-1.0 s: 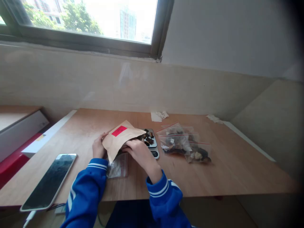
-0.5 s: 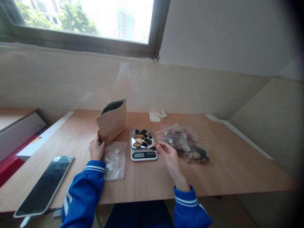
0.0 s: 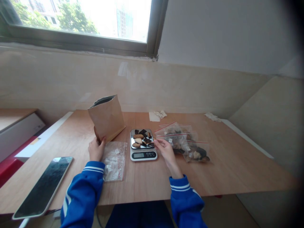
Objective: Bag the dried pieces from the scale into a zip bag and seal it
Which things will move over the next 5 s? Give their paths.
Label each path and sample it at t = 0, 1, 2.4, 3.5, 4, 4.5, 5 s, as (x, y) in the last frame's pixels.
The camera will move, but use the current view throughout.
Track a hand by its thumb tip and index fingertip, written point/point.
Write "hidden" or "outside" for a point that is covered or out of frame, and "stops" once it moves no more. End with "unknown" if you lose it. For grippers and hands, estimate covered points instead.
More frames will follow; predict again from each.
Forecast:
left hand: (106, 137)/(103, 139) (106, 137)/(103, 138) (90, 139)/(90, 136) (122, 161)/(121, 152) (122, 160)/(121, 152) (123, 161)/(122, 152) (123, 161)/(121, 156)
right hand: (155, 140)/(155, 140) (152, 143)/(151, 143) (172, 157)/(169, 152) (151, 131)/(151, 126) (151, 134)/(152, 127) (153, 144)/(153, 139) (155, 145)/(150, 143)

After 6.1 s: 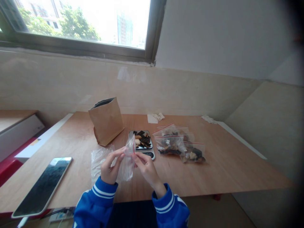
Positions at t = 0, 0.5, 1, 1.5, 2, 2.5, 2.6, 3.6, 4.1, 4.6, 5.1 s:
clear zip bag with red seal: (126, 161) (118, 145) (119, 145) (118, 145) (119, 145) (118, 147) (118, 147) (117, 144) stops
bunch of brown and black dried pieces: hidden hidden (145, 142) (143, 143) (140, 132) (121, 136) (120, 138) hidden hidden hidden hidden
bunch of tan dried slices: (135, 145) (135, 145) (135, 145) (135, 145) (135, 145) hidden hidden (135, 145) (137, 141) (120, 138) hidden
left hand: (123, 156)/(124, 152) (112, 143)/(113, 143) (110, 143)/(109, 140) (110, 144)/(109, 137) (111, 144)/(110, 136) (112, 145)/(110, 136) (111, 145)/(110, 137) (106, 145)/(106, 138) unknown
right hand: (133, 155)/(127, 157) (148, 144)/(147, 137) (146, 146)/(142, 136) (146, 143)/(142, 142) (143, 133)/(142, 130) (119, 139)/(119, 137) (120, 141)/(118, 140) (137, 147)/(134, 144) (142, 142)/(138, 140) (126, 135)/(121, 131) (134, 142)/(134, 133)

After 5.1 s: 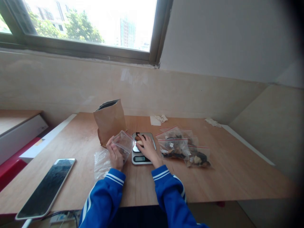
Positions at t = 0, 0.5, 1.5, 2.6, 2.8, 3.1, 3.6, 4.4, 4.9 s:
clear zip bag with red seal: (123, 146) (124, 145) (125, 145) (128, 144) (127, 144) (126, 144) (128, 145) (146, 149) (147, 158)
bunch of black and orange dried pieces: (140, 138) (141, 139) (129, 142) hidden hidden hidden hidden hidden hidden
left hand: (114, 145)/(113, 138) (117, 145)/(115, 137) (120, 144)/(120, 136) (126, 143)/(126, 139) (121, 143)/(122, 138) (120, 143)/(121, 138) (120, 144)/(120, 139) (132, 144)/(131, 141) (134, 149)/(134, 144)
right hand: (138, 144)/(138, 135) (141, 142)/(140, 134) (130, 146)/(126, 139) (138, 139)/(137, 139) (139, 138)/(138, 138) (136, 137)/(134, 137) (132, 151)/(138, 140) (162, 141)/(154, 144) (163, 149)/(158, 147)

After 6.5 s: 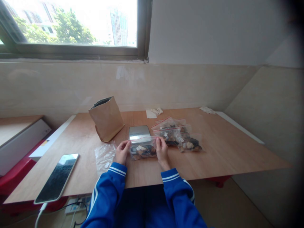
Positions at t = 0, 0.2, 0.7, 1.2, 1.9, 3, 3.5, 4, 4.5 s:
right hand: (158, 139)/(155, 140) (158, 139)/(155, 140) (158, 140)/(155, 140) (159, 140)/(155, 140) (156, 141)/(154, 140) (154, 140)/(151, 139) (150, 141)/(149, 142) (151, 141)/(149, 142) (148, 143)/(147, 143)

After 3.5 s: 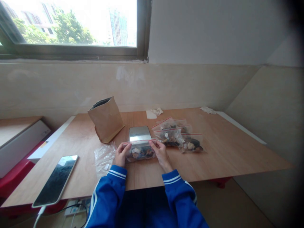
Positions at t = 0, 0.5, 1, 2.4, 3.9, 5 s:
left hand: (130, 145)/(131, 144) (131, 145)/(131, 145) (134, 146)/(134, 146) (137, 149)/(137, 149) (140, 151)/(139, 150) (134, 147)/(138, 150)
right hand: (150, 142)/(149, 143) (151, 143)/(149, 143) (149, 144)/(148, 144) (147, 146)/(146, 147) (144, 150)/(144, 150) (153, 142)/(143, 150)

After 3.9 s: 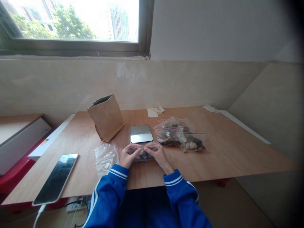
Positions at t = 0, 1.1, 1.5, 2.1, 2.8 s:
brown paper pouch: (106, 117) (106, 117) (106, 117) (106, 117) (112, 121)
clear zip bag with red seal: (142, 153) (142, 153) (146, 155) (173, 143) (167, 138)
left hand: (141, 150)/(140, 149) (135, 146)/(139, 149) (129, 142)/(140, 146) (108, 135)/(88, 133) (110, 138)/(105, 132)
right hand: (145, 149)/(145, 149) (154, 141)/(144, 148) (165, 140)/(155, 136) (182, 131)/(189, 128) (161, 134)/(163, 127)

